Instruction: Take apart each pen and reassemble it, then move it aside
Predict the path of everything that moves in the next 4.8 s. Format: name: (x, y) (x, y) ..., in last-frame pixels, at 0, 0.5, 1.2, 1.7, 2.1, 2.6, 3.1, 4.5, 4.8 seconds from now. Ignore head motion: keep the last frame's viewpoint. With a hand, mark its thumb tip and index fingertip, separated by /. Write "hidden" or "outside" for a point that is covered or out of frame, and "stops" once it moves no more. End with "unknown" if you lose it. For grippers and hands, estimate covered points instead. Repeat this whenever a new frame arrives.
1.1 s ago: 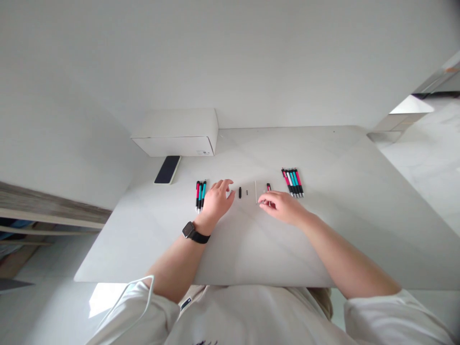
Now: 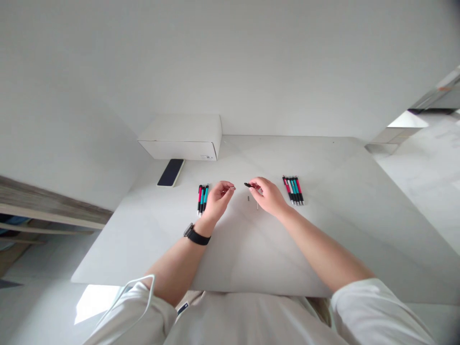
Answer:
black pen grip section: (248, 185) (249, 196) (249, 197) (248, 197) (249, 196) (249, 195) (249, 196) (244, 193) (240, 189)
silver pen tip cone: (234, 188) (241, 196) (243, 197) (243, 197) (243, 196) (242, 196) (242, 196) (237, 195) (233, 192)
left hand: (234, 189)/(233, 187) (242, 196)/(241, 194) (245, 198)/(244, 197) (244, 198)/(243, 197) (244, 197)/(243, 196) (243, 197)/(242, 196) (243, 197)/(242, 196) (242, 197)/(242, 194) (238, 193)/(239, 191)
right hand: (252, 189)/(249, 186) (254, 199)/(252, 197) (257, 200)/(252, 198) (255, 199)/(252, 198) (256, 199)/(254, 195) (256, 199)/(254, 194) (255, 199)/(254, 192) (254, 198)/(252, 190) (251, 199)/(250, 195)

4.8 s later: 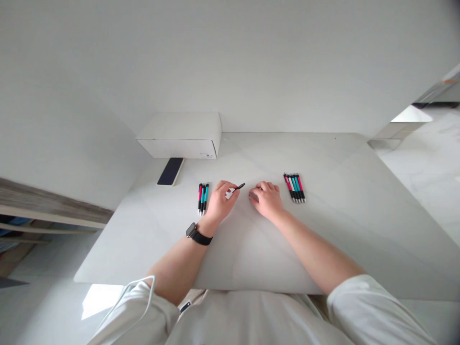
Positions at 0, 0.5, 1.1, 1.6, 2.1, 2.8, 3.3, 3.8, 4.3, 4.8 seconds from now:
black pen grip section: (240, 187) (243, 188) (248, 193) (240, 184) (240, 184) (241, 185) (244, 187) (246, 190) stops
white ink refill: (257, 194) (257, 194) (257, 194) (257, 194) (253, 198) (253, 202) (262, 181) (266, 179) (262, 182) (256, 186)
right hand: (251, 197)/(251, 193) (257, 191)/(256, 190) (259, 190)/(256, 189) (267, 186)/(265, 184) (258, 202)/(258, 202) (259, 205)/(259, 204) (265, 184)/(264, 181) (266, 181)/(268, 180) (262, 184)/(262, 183) (256, 189)/(255, 186)

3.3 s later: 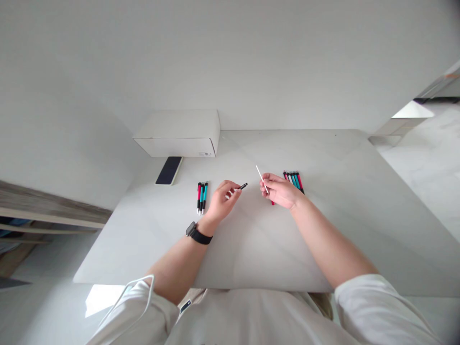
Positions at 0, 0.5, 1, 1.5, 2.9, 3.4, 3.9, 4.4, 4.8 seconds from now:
red pen barrel: (272, 199) hidden hidden hidden (271, 195) (264, 182) (257, 189) (254, 190) (242, 187)
black pen grip section: (244, 186) (246, 188) (247, 190) (247, 189) (249, 204) stops
white ink refill: (262, 179) (266, 178) (262, 180) (256, 184) (259, 206) stops
left hand: (241, 191)/(242, 189) (243, 193)/(244, 191) (244, 194)/(245, 192) (244, 194)/(245, 192) (244, 205)/(247, 204) (244, 200)/(246, 193) (246, 203)/(250, 192) (247, 202)/(249, 195) (240, 193)/(241, 191)
right hand: (265, 182)/(264, 180) (266, 179)/(268, 179) (262, 182)/(262, 182) (256, 188)/(255, 184) (272, 199)/(273, 189) (269, 187)/(265, 183) (259, 191)/(254, 185) (256, 193)/(252, 185) (271, 190)/(267, 186)

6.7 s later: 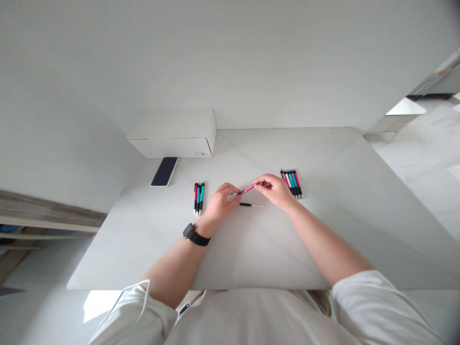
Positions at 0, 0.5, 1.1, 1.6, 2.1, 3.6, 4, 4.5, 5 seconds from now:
red pen barrel: (247, 190) (249, 190) (265, 178) (266, 177) (263, 182) (254, 192) stops
black pen grip section: (246, 204) (246, 204) (245, 204) (246, 202) (236, 185) (241, 191) stops
white ink refill: (256, 206) (256, 206) (256, 206) (255, 203) (245, 181) hidden hidden hidden hidden
left hand: (240, 196)/(242, 194) (242, 196)/(243, 195) (244, 207)/(246, 203) (241, 202)/(244, 201) (231, 188)/(232, 185) (236, 190)/(237, 192) stops
right hand: (255, 186)/(253, 185) (253, 192)/(250, 186) (264, 179)/(264, 177) (266, 178)/(265, 176) (261, 184)/(259, 181) (254, 192)/(250, 191) stops

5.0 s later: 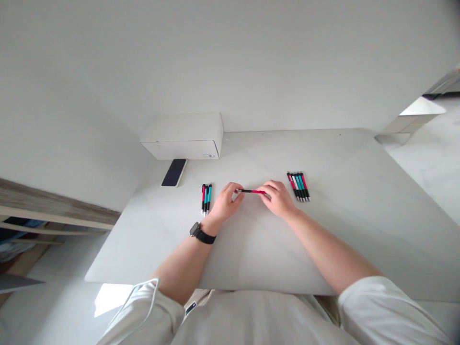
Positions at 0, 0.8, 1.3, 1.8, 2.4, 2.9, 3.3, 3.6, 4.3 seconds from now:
red pen barrel: (261, 193) (261, 193) (261, 193) (261, 193) (261, 194) (257, 182) (266, 185) (273, 183) (274, 183)
black pen grip section: (247, 191) (248, 191) (248, 191) (248, 192) (249, 193) (242, 185) (254, 193) (268, 195) (269, 194)
silver pen tip cone: hidden (240, 191) (241, 191) (242, 192) (243, 193) (246, 195) (249, 196) (266, 200) (266, 200)
right hand: (261, 194)/(257, 191) (261, 194)/(256, 192) (261, 194)/(256, 192) (261, 194)/(256, 193) (260, 194)/(256, 193) (265, 187)/(266, 180) (270, 183)/(268, 179) (276, 177)/(279, 171) (278, 176)/(281, 172)

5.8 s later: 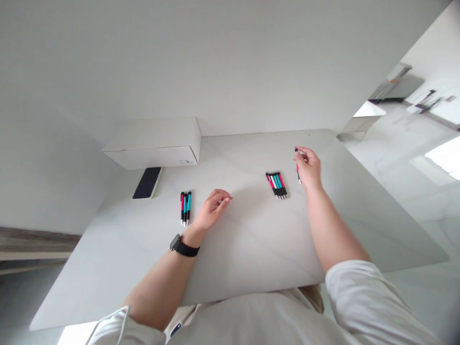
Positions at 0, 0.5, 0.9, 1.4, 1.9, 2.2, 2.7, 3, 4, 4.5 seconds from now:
red pen barrel: (298, 163) (286, 181) (285, 181) (284, 181) hidden hidden hidden (283, 181) (283, 182) hidden
black pen grip section: (300, 179) (289, 191) stops
silver pen tip cone: (300, 183) (291, 196) (290, 196) (290, 197) hidden hidden hidden (289, 198) (290, 198) hidden
left hand: (229, 200)/(232, 199) (230, 202)/(233, 200) (229, 202)/(233, 200) (229, 202)/(233, 201) (229, 202)/(233, 201) (229, 202)/(233, 201) (229, 202)/(233, 201) (229, 202)/(233, 200) (229, 202)/(233, 201) (207, 194)/(206, 185)
right hand: (296, 154)/(296, 149) (284, 177)/(283, 171) (284, 177)/(281, 173) (283, 177)/(281, 174) (272, 180)/(261, 177) (271, 180)/(262, 178) (277, 174)/(269, 170) (285, 175)/(282, 171) (282, 177)/(274, 171) (277, 172)/(270, 165)

